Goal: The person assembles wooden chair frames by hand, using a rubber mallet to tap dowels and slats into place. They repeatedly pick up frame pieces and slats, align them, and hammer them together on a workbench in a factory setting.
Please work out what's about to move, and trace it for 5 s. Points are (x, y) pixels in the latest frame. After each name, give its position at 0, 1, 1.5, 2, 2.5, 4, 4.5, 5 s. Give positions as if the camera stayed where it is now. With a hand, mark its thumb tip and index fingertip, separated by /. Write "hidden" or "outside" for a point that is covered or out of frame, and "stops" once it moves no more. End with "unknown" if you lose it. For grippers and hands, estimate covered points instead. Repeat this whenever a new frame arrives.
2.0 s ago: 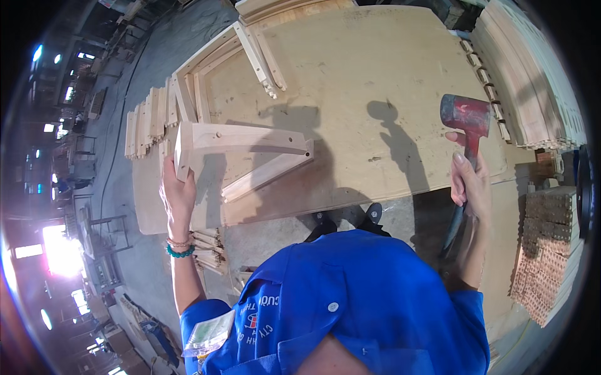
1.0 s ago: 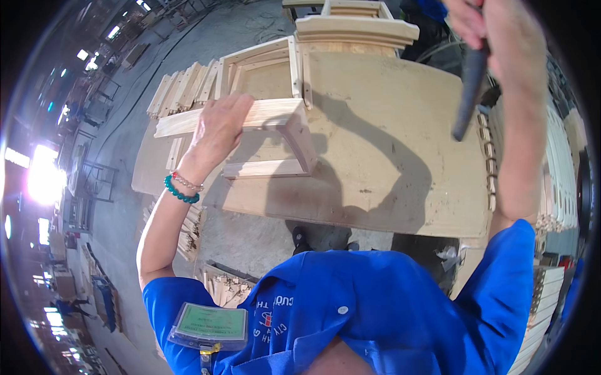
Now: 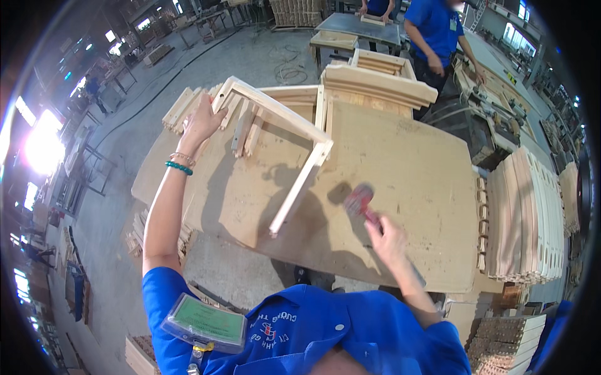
red rubber mallet: (369, 215) (337, 223) stops
U-shaped wooden frame: (277, 108) (290, 88) (294, 80) (308, 77) stops
slotted wooden slat: hidden hidden hidden (541, 206) (543, 210) (432, 125) (423, 145) (411, 161)
slotted wooden slat: hidden hidden hidden (544, 207) (532, 215) (414, 179) stops
left hand: (225, 111)/(216, 102) (254, 92)/(246, 85) (355, 76)/(355, 66) (515, 211)/(511, 211) (537, 203)/(538, 218) (433, 137)/(429, 116) (427, 135)/(424, 128) (407, 157)/(404, 146)
right hand: (369, 223)/(376, 216) (317, 136)/(334, 129) (509, 249)/(512, 247) (535, 247)/(538, 259) (534, 258)/(540, 263) (458, 147)/(457, 146) (416, 140)/(409, 132) (514, 164)/(517, 157)

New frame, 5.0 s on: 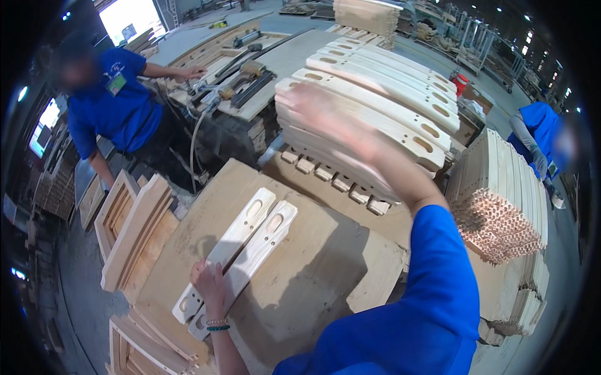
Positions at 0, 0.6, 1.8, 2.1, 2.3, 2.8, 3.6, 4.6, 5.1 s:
slotted wooden slat: (225, 251) (200, 242) stops
slotted wooden slat: hidden (309, 67) (239, 269) stops
slotted wooden slat: hidden hidden (325, 40) (204, 179) (249, 200) (265, 276) (262, 281) (256, 291) (256, 291)
slotted wooden slat: hidden hidden hidden hidden hidden hidden (390, 66) (165, 267) (297, 305)
left hand: (217, 266)/(205, 259) (231, 171)/(226, 152) (206, 218)/(197, 205) (243, 233)/(223, 209) (218, 225)/(224, 196) (254, 283)/(243, 266) (244, 270)/(239, 252) (116, 206)/(129, 188) (307, 288)/(293, 288)
right hand: (295, 107)/(288, 96) (311, 91)/(317, 60) (381, 69)/(379, 48) (290, 242)/(280, 187) (258, 274)/(252, 247) (256, 306)/(257, 314) (396, 79)/(397, 65) (397, 62)/(407, 53) (408, 47)/(413, 35)

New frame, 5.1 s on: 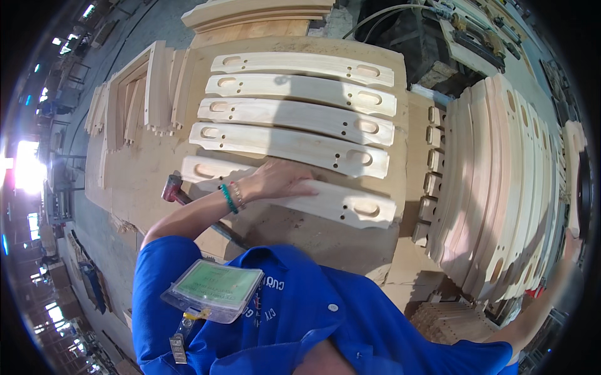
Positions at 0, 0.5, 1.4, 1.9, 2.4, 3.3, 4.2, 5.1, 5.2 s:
red rubber mallet: (188, 202) (188, 202) (176, 216) (184, 204) (265, 222) (376, 231) (440, 2) hidden outside
U-shaped wooden frame: (131, 64) (131, 64) (131, 64) (147, 55) outside outside outside outside outside
slotted wooden slat: (289, 190) (296, 174) (282, 173) stops
slotted wooden slat: (574, 178) (529, 184) (278, 205) stops
left hand: (314, 193)/(306, 178) (284, 190)/(300, 172) (182, 204)/(184, 197) (121, 102)/(121, 103) (104, 67)/(110, 64) (248, 13)/(245, 9) (256, 21)/(253, 15) (254, 29)/(250, 24) (256, 30)/(252, 24)

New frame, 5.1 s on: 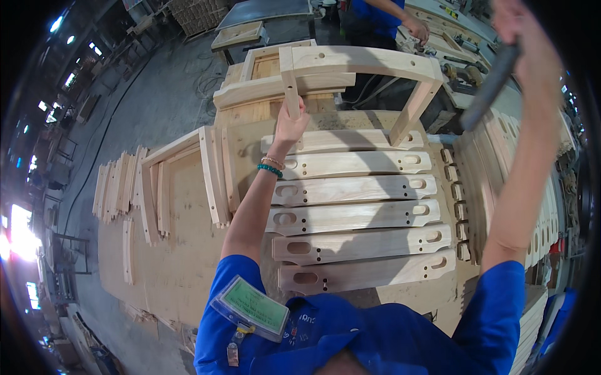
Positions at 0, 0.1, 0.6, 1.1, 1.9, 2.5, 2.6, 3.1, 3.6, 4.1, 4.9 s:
red rubber mallet: (507, 61) (492, 113) (376, 276) hidden hidden (371, 302) (373, 302) (438, 286) (569, 157) (512, 127) (382, 168)
U-shaped wooden frame: (362, 59) (362, 62) (352, 47) (311, 27) (276, 43) stops
U-shaped wooden frame: (172, 146) (172, 146) (172, 146) (172, 146) (177, 147) (210, 49) (254, 41) (373, 68) (381, 82) (378, 81) (380, 99)
slotted wooden slat: (346, 141) (346, 141) (346, 141) (337, 135) (275, 80) (287, 96) stops
left hand: (307, 112)/(302, 107) (309, 114)/(304, 107) (304, 104)/(300, 100) (281, 85)/(278, 89) (154, 187)/(153, 191) (175, 135)/(176, 136) (207, 125)/(206, 124) (312, 107)/(304, 109) (311, 114)/(305, 109) (314, 119)/(307, 111) (314, 131)/(308, 122)
right hand: outside/(482, 10) (405, 55)/(417, 58) (384, 284)/(387, 271) (384, 243)/(391, 215) (299, 76)/(291, 60) (367, 312)/(368, 300) (365, 313)/(367, 300) (433, 292)/(432, 288) unknown

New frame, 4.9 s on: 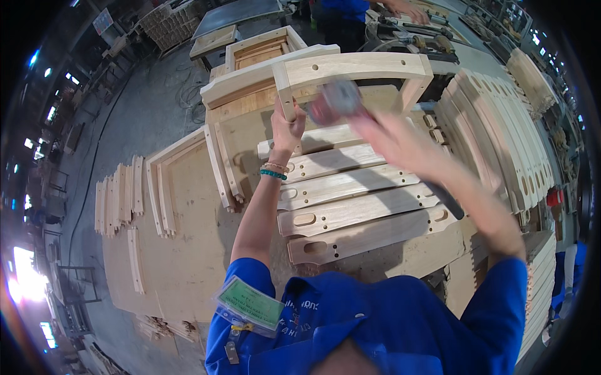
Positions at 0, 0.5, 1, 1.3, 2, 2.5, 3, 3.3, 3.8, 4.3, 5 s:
red rubber mallet: (366, 120) (387, 262) (385, 265) (384, 266) (382, 270) (449, 253) (464, 228) (560, 114) (475, 121) (365, 146) (333, 150)
U-shaped wooden frame: (355, 66) (310, 24) (224, 29) (250, 31) stops
U-shaped wooden frame: (176, 145) (176, 145) (176, 145) (177, 143) (144, 85) (355, 56) (363, 76) (363, 76) (353, 61) (357, 69) (364, 78)
slotted wooden slat: (333, 136) (338, 130) (274, 97) (255, 65) stops
left hand: (300, 106)/(293, 100) (281, 75)/(275, 72) (152, 124)/(132, 130) (159, 186)/(148, 194) (137, 179)/(139, 178) (296, 120)/(289, 116) (296, 125)/(294, 122) (299, 125)/(295, 119) (300, 120)/(294, 117) (303, 123)/(296, 120) (307, 127)/(303, 126)
right hand: (357, 133)/(360, 139) (378, 253)/(380, 237) (292, 92)/(281, 83) (276, 55)/(265, 46) (379, 279)/(378, 267) (448, 259)/(442, 257) (469, 231)/(461, 231) (546, 112)/(525, 118) (486, 121)/(469, 143) (366, 142)/(370, 155) (333, 144)/(330, 141)

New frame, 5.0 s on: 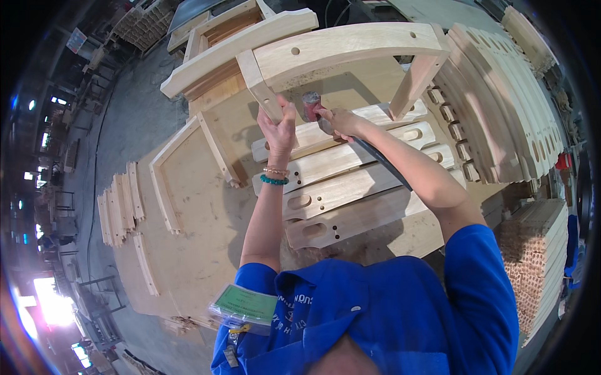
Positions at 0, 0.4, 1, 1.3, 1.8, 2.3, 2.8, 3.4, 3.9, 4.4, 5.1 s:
red rubber mallet: (326, 122) (470, 38) (395, 237) (383, 252) hidden (387, 250) (391, 243) (391, 243) (373, 248) (436, 243) hidden
U-shaped wooden frame: (347, 43) (355, 46) (355, 33) (323, 6) (359, 46) (323, 7) outside (219, 11) stops
U-shaped wooden frame: (173, 142) (173, 142) (173, 142) (173, 142) (173, 142) (173, 142) (173, 142) (178, 148) (141, 94) (341, 46) (359, 69)
slotted wooden slat: (336, 129) (336, 129) (342, 124) (340, 118) (336, 128) (340, 123) (288, 103) (237, 39) stops
left hand: (290, 103)/(286, 103) (289, 106)/(284, 103) (292, 99)/(286, 97) (277, 76)/(273, 75) (295, 106)/(289, 101) (282, 79)/(275, 75) (159, 84)/(153, 83) (166, 192)/(160, 194) (151, 186)/(153, 179) (291, 130)/(285, 124) (294, 141)/(286, 134)
right hand: (324, 116)/(321, 113) (481, 44)/(458, 67) (387, 250)/(394, 241) (375, 262)/(380, 254) unknown

